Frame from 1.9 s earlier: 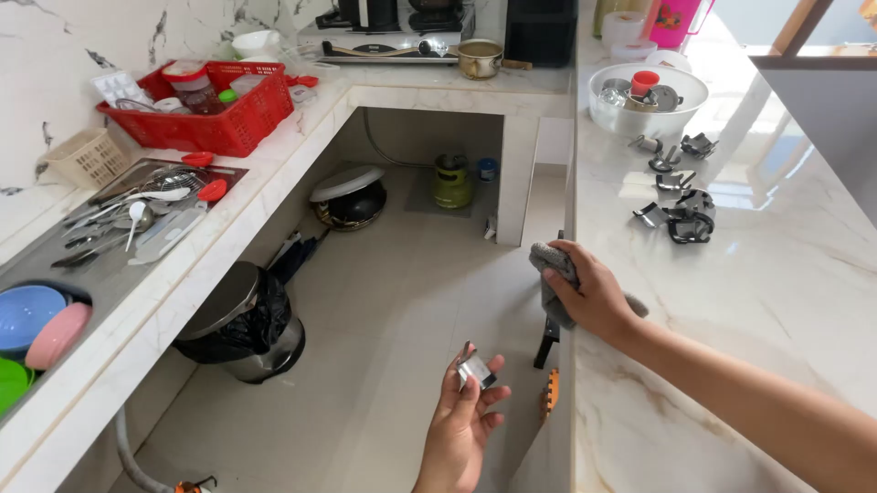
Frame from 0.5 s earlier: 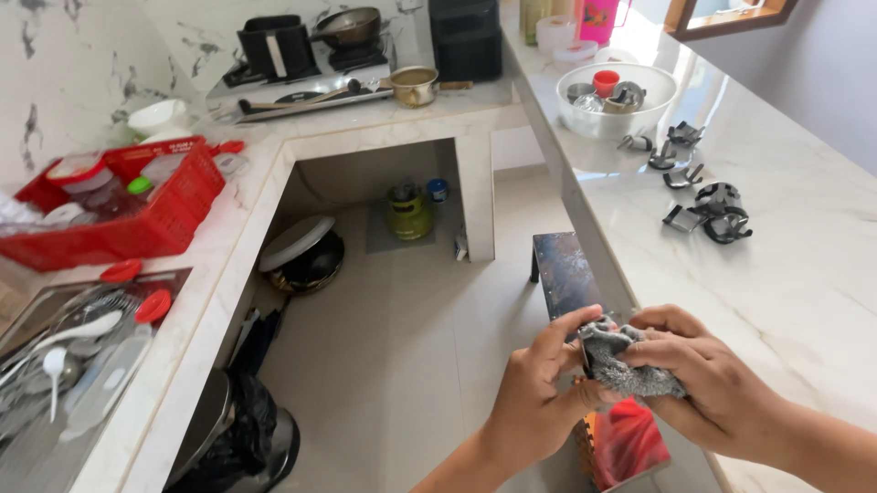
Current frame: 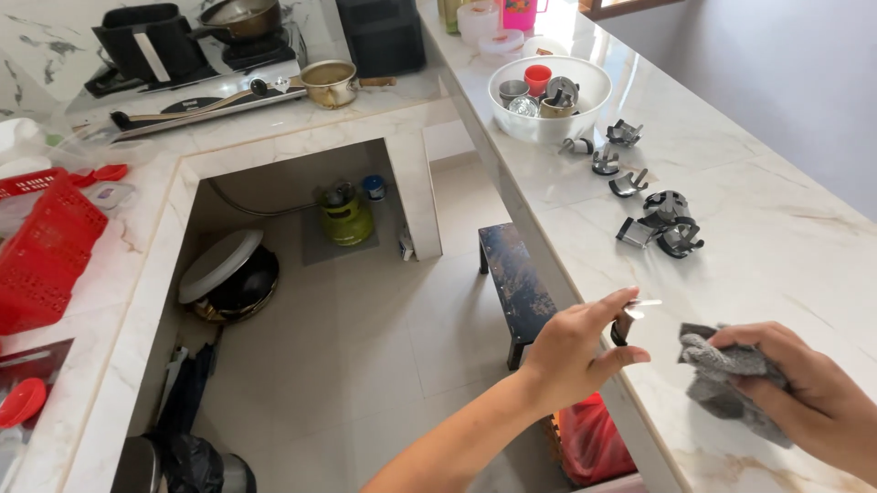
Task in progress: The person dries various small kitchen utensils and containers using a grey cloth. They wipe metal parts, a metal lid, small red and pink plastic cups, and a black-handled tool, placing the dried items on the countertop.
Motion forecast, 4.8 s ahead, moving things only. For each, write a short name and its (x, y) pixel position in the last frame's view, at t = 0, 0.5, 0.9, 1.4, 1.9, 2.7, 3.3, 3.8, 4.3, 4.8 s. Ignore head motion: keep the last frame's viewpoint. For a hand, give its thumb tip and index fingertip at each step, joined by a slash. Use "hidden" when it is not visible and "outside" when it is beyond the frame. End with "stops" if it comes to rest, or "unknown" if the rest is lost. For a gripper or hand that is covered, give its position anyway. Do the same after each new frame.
grey cloth: (726, 375) (737, 368) (738, 392) (688, 314) (654, 322) (724, 340) outside outside outside outside
curved metal clip with black edge: (626, 322) (664, 328) (638, 274) (604, 210) (613, 216) stops
curved metal clip with black edge: (634, 233) (634, 233) (634, 233) (634, 233) (638, 232) (749, 260) outside outside outside outside
left hand: (647, 362)/(634, 289) (658, 336)/(679, 304) (634, 278)/(658, 248) (599, 209)/(618, 176) (633, 247)/(628, 238) (728, 275)/(791, 287) outside outside outside outside
right hand: (756, 389)/(711, 349) (740, 399)/(722, 365) (741, 424)/(721, 391) (673, 336)/(669, 310) (650, 345)/(641, 317) (703, 363)/(705, 335) (823, 475)/(849, 467) outside (850, 471)/(862, 452) outside

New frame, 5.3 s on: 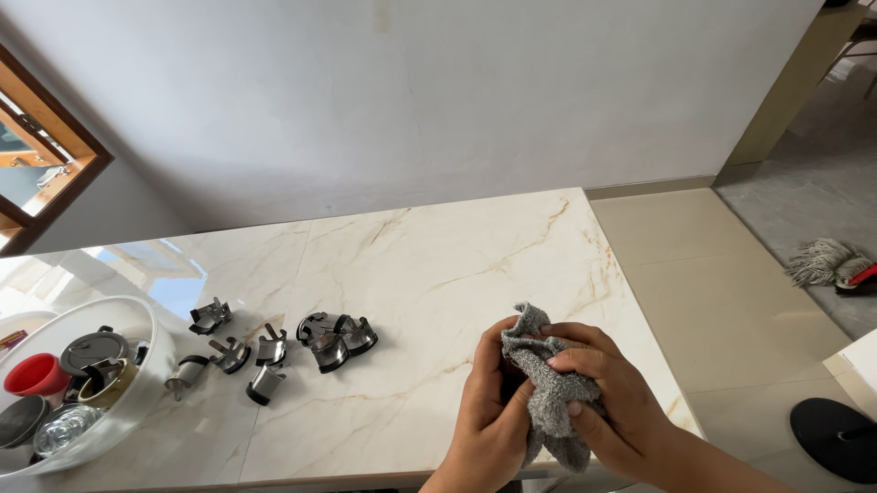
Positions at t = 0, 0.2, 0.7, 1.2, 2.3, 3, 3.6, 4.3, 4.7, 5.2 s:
grey cloth: (551, 388) (550, 385) (543, 385) (571, 364) (395, 273) (440, 416) (294, 382) (190, 434) (181, 357) (221, 387)
curved metal clip with black edge: (263, 385) (263, 385) (263, 385) (263, 385) (263, 385) (263, 385) (263, 385) (240, 357) hidden hidden
curved metal clip with black edge: (510, 367) (511, 362) (514, 350) (519, 399) hidden hidden (230, 410) (171, 391) hidden hidden
curved metal clip with black edge: (329, 353) (329, 353) (329, 353) (329, 353) (329, 353) (321, 373) outside outside outside (142, 404)
curved metal clip with black edge: (230, 355) (230, 355) (230, 355) (230, 355) (230, 355) (230, 355) (230, 355) (231, 329) hidden hidden
curved metal clip with black edge: (270, 348) (270, 348) (270, 348) (270, 348) (270, 348) (270, 348) (238, 341) hidden hidden hidden
curved metal clip with black edge: (210, 316) (210, 316) (210, 316) (210, 316) (210, 316) (210, 316) (210, 316) (210, 316) (172, 292) (159, 269)
curved metal clip with black edge: (358, 336) (358, 336) (358, 336) (358, 336) (358, 336) (358, 336) (296, 310) (307, 309) stops
curved metal clip with black edge: (317, 327) (317, 327) (317, 327) (317, 327) (317, 327) (317, 327) (264, 316) (279, 311) stops
left hand: (537, 383)/(526, 316) (521, 392)/(527, 320) (532, 428)/(517, 314) (520, 396)/(515, 345) (268, 368)/(262, 353) (303, 380)/(301, 393) outside outside outside (106, 419)/(96, 424)
right hand: (565, 403)/(549, 363) (557, 395)/(541, 359) (545, 411)/(542, 389) (587, 341)/(575, 306) (389, 303)/(366, 275) (460, 450)/(420, 437) (297, 413)/(269, 391) (180, 470)/(169, 429) (170, 371)/(174, 337) (200, 442)/(209, 416)

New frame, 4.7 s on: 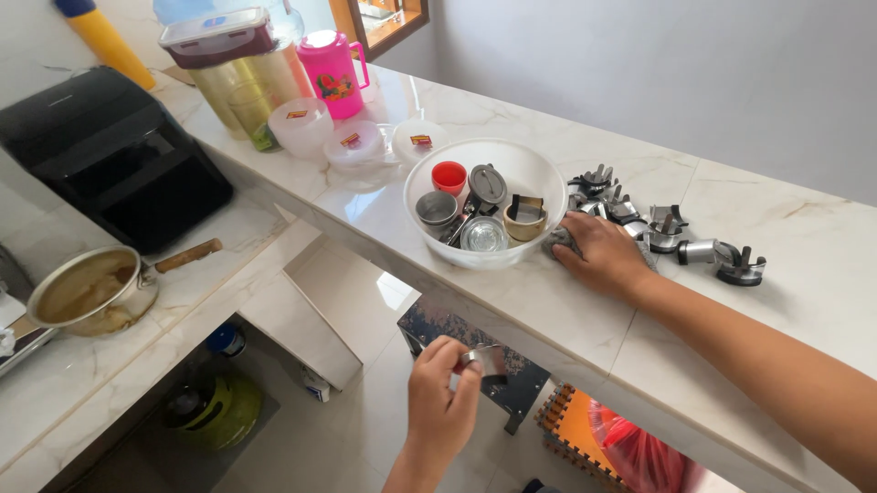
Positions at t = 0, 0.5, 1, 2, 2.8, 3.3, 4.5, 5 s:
grey cloth: (565, 242) (616, 290) (871, 342) (649, 321) (571, 281) (601, 240) (482, 188) (476, 195)
curved metal clip with black edge: (486, 364) (593, 271) (620, 263) (576, 231) stops
curved metal clip with black edge: (526, 208) (526, 208) (526, 208) (533, 208) (483, 119) (466, 136) (462, 125) (467, 128)
curved metal clip with black edge: (592, 183) (611, 161) (611, 161) (611, 161) hidden hidden hidden hidden
left hand: (473, 366)/(475, 376) (579, 268)/(572, 268) (606, 261)/(597, 255) (515, 209)/(523, 201) (471, 127)/(494, 109) (452, 123)/(491, 123) (435, 123)/(492, 116) (439, 123)/(500, 131)
right hand: (557, 249)/(562, 222) (586, 325)/(588, 306) (855, 363)/(854, 330) (641, 355)/(616, 329) (549, 284)/(550, 268) (621, 230)/(627, 205) (471, 196)/(484, 177) (462, 211)/(468, 194)

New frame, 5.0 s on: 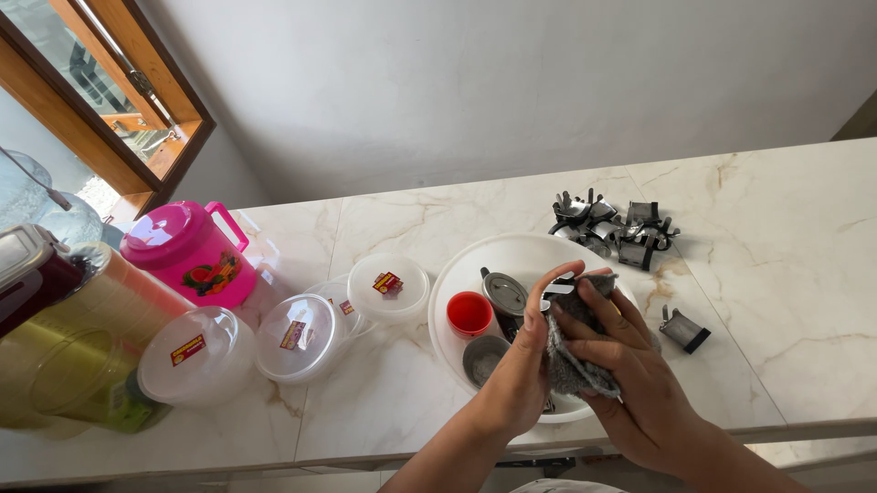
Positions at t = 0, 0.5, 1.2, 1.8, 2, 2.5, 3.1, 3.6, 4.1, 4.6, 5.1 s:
grey cloth: (581, 349) (583, 359) (589, 367) (594, 357) (584, 364) (560, 396) (665, 363) (853, 320) (841, 290) (830, 285) (782, 260)
curved metal clip with black edge: (559, 289) (559, 296) (562, 291) (558, 330) (543, 345) (531, 342) (677, 294) (817, 269) (806, 283) stops
curved metal clip with black edge: hidden hidden hidden hidden hidden hidden hidden (599, 296) (599, 296) (572, 281) (711, 212)
left hand: (534, 311)/(584, 264) (529, 319)/(586, 268) (532, 292)/(578, 270) (546, 306)/(573, 295) (544, 300)/(581, 293) (522, 285)/(579, 316) (657, 296)/(648, 286) (614, 311)/(595, 276) (543, 287)/(535, 275) (544, 296)/(532, 289) (644, 206)/(664, 203)
right hand: (575, 380)/(573, 356) (587, 390)/(577, 371) (595, 390)/(577, 354) (595, 366)/(592, 321) (569, 386)/(584, 329) (547, 434)/(550, 424) (673, 331)/(695, 312) (824, 267)/(826, 243) (828, 221)/(814, 201) (825, 228)/(830, 205) (797, 246)/(847, 200)

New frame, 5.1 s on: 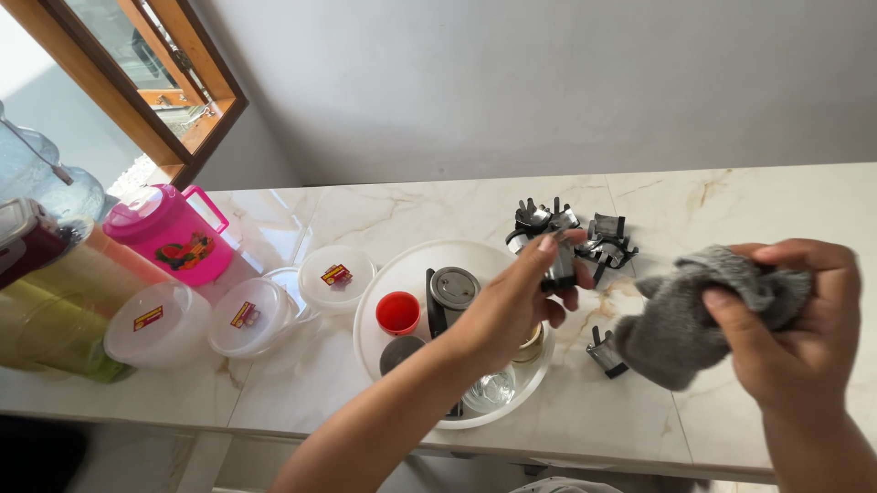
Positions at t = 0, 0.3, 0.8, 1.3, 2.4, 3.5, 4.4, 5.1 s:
grey cloth: (699, 312) (581, 285) (574, 305) (561, 353) (594, 409) (665, 359) (825, 403) (820, 398)
curved metal clip with black edge: (558, 264) (549, 238) (494, 247) (482, 262) (561, 311) (675, 338) (824, 313) (753, 319)
left hand: (544, 242)/(586, 236) (565, 273)/(585, 227) (552, 288)/(569, 235) (521, 270)/(592, 260) (545, 319)/(616, 312) (605, 314)/(641, 335) (548, 316)/(549, 284) (474, 316)/(481, 301)
right hand: (720, 298)/(769, 257) (585, 323)/(576, 272) (564, 332)/(574, 287) (564, 368)/(566, 360) (603, 416)/(604, 406) (673, 385)/(666, 322) (870, 332)/(859, 306) outside/(847, 353)

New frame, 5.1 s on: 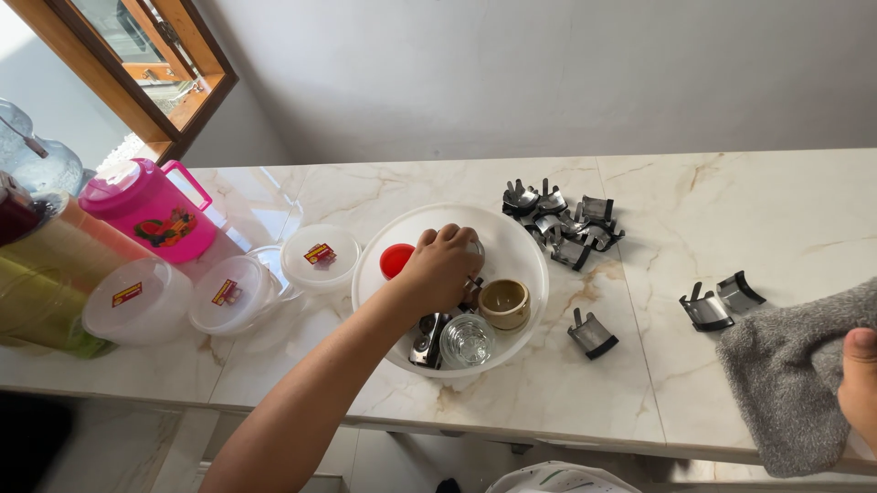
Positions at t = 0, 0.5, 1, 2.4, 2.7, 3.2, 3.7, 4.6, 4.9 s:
grey cloth: (798, 377) (743, 358) (594, 408) (641, 402) (626, 378) (630, 376) (646, 399) (772, 395) (774, 390)
curved metal clip with black edge: (470, 290) (549, 261) (597, 314) (607, 305) (602, 283) (604, 286) (630, 337) (765, 294) (765, 294)
left hand: (463, 292)/(470, 277) (538, 269)/(560, 238) (586, 273)/(640, 311) (577, 277)/(584, 289) (594, 291)/(622, 282) (608, 305)/(633, 299) (612, 344)/(610, 351) (472, 278)/(479, 262) (500, 278)/(511, 267)
right hand: (866, 326)/(826, 334) (761, 338)/(789, 324) (608, 403)/(578, 349) (663, 389)/(645, 354) (642, 353)/(636, 302) (644, 349)/(629, 318) (661, 379)/(667, 319) (802, 321)/(809, 294) (809, 316)/(808, 292)

